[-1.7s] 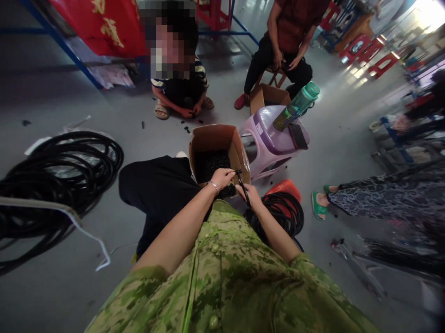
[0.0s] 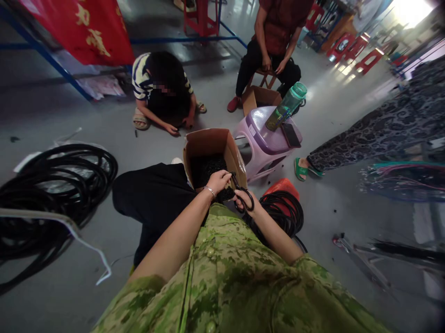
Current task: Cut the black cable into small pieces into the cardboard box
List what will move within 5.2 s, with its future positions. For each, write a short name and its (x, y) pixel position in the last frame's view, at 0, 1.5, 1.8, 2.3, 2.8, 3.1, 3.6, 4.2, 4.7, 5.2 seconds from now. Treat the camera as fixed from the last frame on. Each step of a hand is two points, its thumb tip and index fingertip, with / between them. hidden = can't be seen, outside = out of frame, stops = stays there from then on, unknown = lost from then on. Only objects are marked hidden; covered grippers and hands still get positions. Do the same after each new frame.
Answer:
left hand: (232, 174)/(230, 180) (237, 176)/(234, 179) (229, 176)/(226, 179) (226, 175)/(226, 177) (230, 175)/(227, 177) (229, 175)/(226, 178) (225, 171)/(223, 175) (229, 170)/(229, 173) (230, 173)/(228, 174) (231, 175)/(231, 169)

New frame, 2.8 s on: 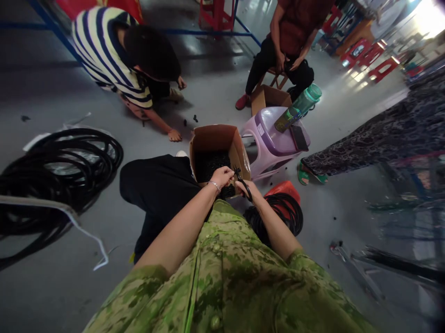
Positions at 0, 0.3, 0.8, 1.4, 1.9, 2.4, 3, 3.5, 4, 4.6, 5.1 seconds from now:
left hand: (235, 173)/(233, 175) (234, 173)/(230, 175) (230, 168)/(228, 172) (235, 167)/(234, 170) (235, 171)/(233, 171) (236, 173)/(237, 167) (239, 176)/(236, 165) (238, 172)/(234, 176) (236, 174)/(234, 177) (237, 171)/(233, 175) (239, 176)/(237, 177)

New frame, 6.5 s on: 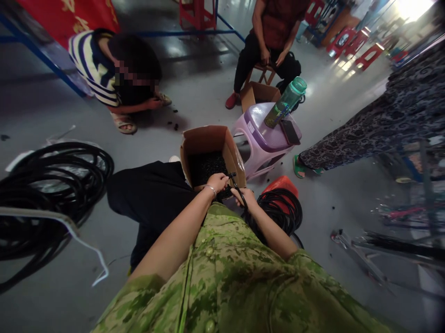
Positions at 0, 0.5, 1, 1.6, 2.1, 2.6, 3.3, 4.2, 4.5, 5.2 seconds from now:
black scissors: (236, 190) (234, 190) (230, 196) (236, 202) (241, 187) stops
left hand: (228, 179)/(229, 182) (226, 177)/(228, 183) (226, 173)/(227, 178) (233, 171)/(233, 172) (233, 172)/(229, 173) (234, 174)/(231, 175) (234, 176)/(232, 177) (233, 174)/(230, 177) (230, 172)/(230, 173) (230, 173)/(230, 175)
right hand: (230, 189)/(234, 198) (228, 187)/(232, 198) (225, 199)/(231, 208) (228, 201)/(233, 209) (236, 191)/(239, 193) (235, 189)/(240, 195) (235, 188)/(239, 193) (234, 189)/(241, 200) (231, 189)/(237, 199) (231, 184)/(234, 192)

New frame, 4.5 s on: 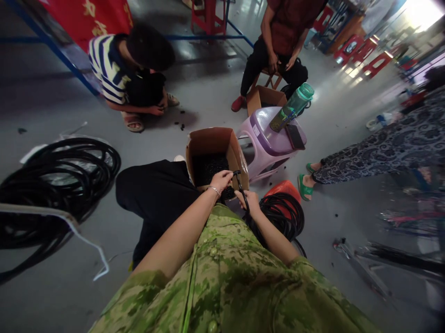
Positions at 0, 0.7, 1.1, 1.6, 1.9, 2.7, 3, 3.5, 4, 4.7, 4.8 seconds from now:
right hand: (234, 190)/(239, 201) (234, 186)/(237, 194) (234, 185)/(235, 193) (234, 183)/(234, 191) (233, 186)/(235, 197) (235, 187)/(236, 197) (235, 185)/(236, 194) (232, 188)/(234, 200) (230, 193)/(236, 204) (235, 189)/(239, 198) (234, 189)/(238, 198)

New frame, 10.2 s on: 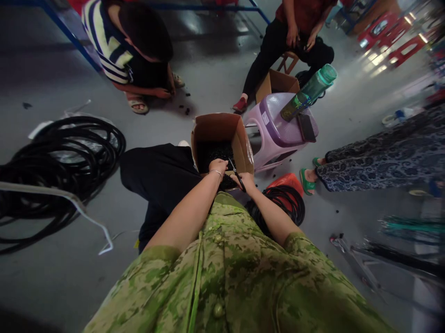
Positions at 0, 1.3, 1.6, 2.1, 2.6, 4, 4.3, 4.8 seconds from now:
black scissors: (237, 175) (241, 176) (246, 177) (247, 177) (247, 177) (245, 176) (244, 175) (240, 177)
black cable: (227, 163) (234, 160) (237, 159) (239, 161) (240, 163) (238, 164) (237, 163) (234, 164)
left hand: (229, 161)/(228, 164) (235, 160)/(235, 160) (237, 161)/(237, 161) (239, 164)/(239, 166) (241, 165)/(240, 166) (240, 164)/(237, 166) (238, 164)/(235, 166) (235, 163)/(233, 167)
right hand: (230, 174)/(236, 184) (232, 175)/(237, 183) (239, 177)/(241, 185) (240, 176)/(244, 183) (240, 176)/(245, 183) (236, 174)/(240, 182) stops

